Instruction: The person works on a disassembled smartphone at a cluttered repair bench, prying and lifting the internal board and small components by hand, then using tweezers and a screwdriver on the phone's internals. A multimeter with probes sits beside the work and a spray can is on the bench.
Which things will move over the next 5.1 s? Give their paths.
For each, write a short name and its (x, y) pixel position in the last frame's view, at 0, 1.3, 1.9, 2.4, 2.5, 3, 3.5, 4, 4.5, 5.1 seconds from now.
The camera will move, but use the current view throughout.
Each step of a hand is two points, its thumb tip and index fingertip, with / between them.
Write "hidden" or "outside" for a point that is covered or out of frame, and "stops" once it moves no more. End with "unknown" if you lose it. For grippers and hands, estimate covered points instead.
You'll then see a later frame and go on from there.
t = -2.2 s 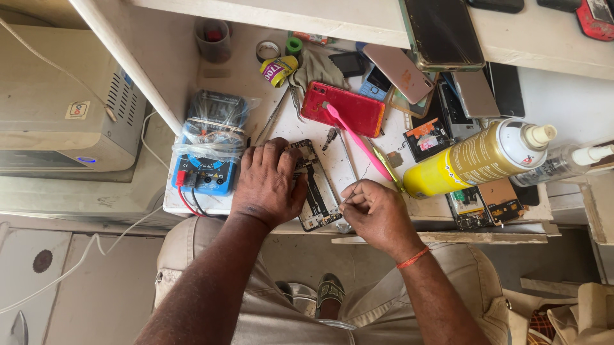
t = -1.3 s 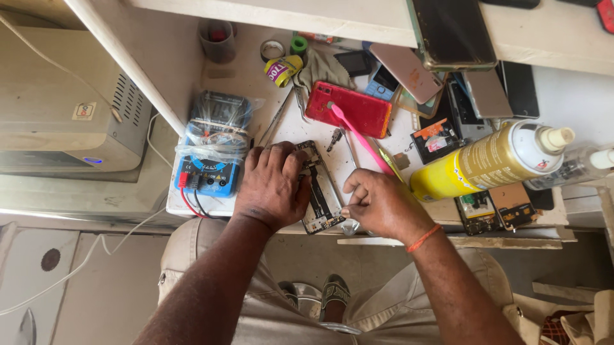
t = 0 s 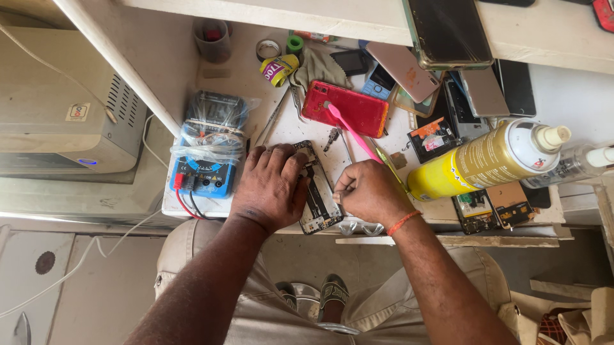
small thin metal blade: (336, 197) (321, 169) (316, 164) (336, 196) (337, 199) (342, 213) (340, 212) (342, 203) (332, 180) (323, 163)
right hand: (338, 195)/(340, 196) (327, 171)/(329, 170) (326, 163)/(324, 159) (341, 189)/(342, 185) (347, 203)/(347, 199) (349, 212)/(350, 208) (348, 210)/(349, 208) (346, 206)/(348, 205) (336, 184)/(340, 183) (332, 162)/(332, 162)

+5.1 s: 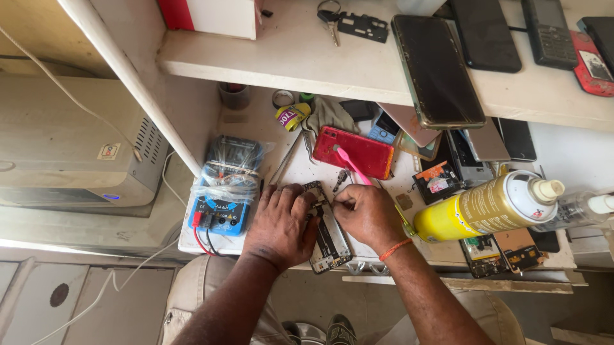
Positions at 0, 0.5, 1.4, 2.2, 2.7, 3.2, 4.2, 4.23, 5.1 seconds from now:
small thin metal blade: (328, 204) (323, 201) (321, 199) (319, 196) (321, 195) (323, 194) (319, 200) stops
left hand: (315, 221)/(310, 194) (314, 220)/(309, 194) (315, 220)/(310, 193) (312, 219)/(304, 190) (313, 220)/(305, 193) (313, 219)/(307, 193) (311, 225)/(303, 191) (311, 224)/(303, 190) (306, 209)/(305, 196)
right hand: (337, 204)/(337, 203) (333, 197)/(335, 194) (329, 194)/(331, 193) (325, 189)/(329, 192) (324, 191)/(328, 191) (328, 190)/(329, 192) (325, 203)/(324, 199) stops

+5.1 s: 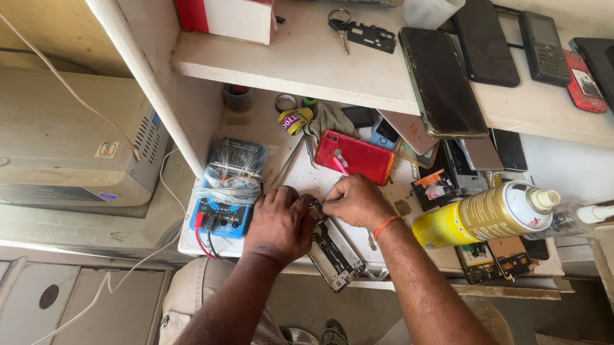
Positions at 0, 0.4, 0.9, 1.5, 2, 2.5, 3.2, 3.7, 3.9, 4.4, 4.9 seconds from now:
disassembled smartphone: (328, 246) (327, 247) (326, 245) (325, 246) (318, 245) (315, 239) stops
left hand: (310, 215)/(309, 201) (309, 214)/(307, 204) (307, 215)/(305, 202) (307, 214)/(306, 200) (305, 212)/(308, 195) (308, 197)/(304, 190) (311, 201)/(303, 192) stops
right hand: (327, 207)/(329, 206) (326, 207)/(330, 209) (326, 205)/(330, 208) (331, 216)/(329, 208) (328, 220)/(325, 212) stops

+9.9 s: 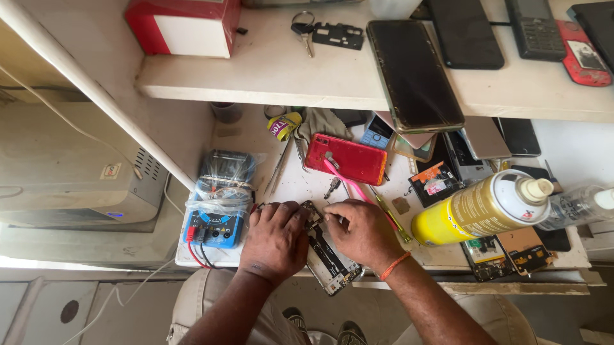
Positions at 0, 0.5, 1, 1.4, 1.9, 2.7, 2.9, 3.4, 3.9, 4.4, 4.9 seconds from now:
right hand: (330, 221)/(327, 213) (329, 222)/(327, 213) (328, 225)/(326, 218) (329, 225)/(327, 218) (329, 223)/(327, 217) (328, 223)/(327, 216) (328, 221)/(327, 215) (326, 207)/(329, 210) (323, 207)/(332, 208) stops

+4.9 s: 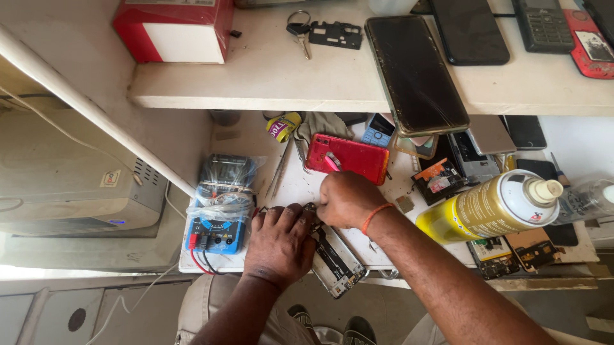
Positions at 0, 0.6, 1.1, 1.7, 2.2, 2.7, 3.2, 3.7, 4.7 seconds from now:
small thin metal blade: (320, 210) (319, 207) (319, 208) hidden hidden hidden hidden (329, 195) (318, 206)
right hand: (323, 209)/(328, 206) (324, 209)/(333, 209) (326, 208)/(336, 209) (323, 210)/(331, 212) (326, 209)/(332, 212) (324, 208)/(331, 209) (326, 208)/(327, 206) (328, 194)/(334, 196) (324, 209)/(329, 208)

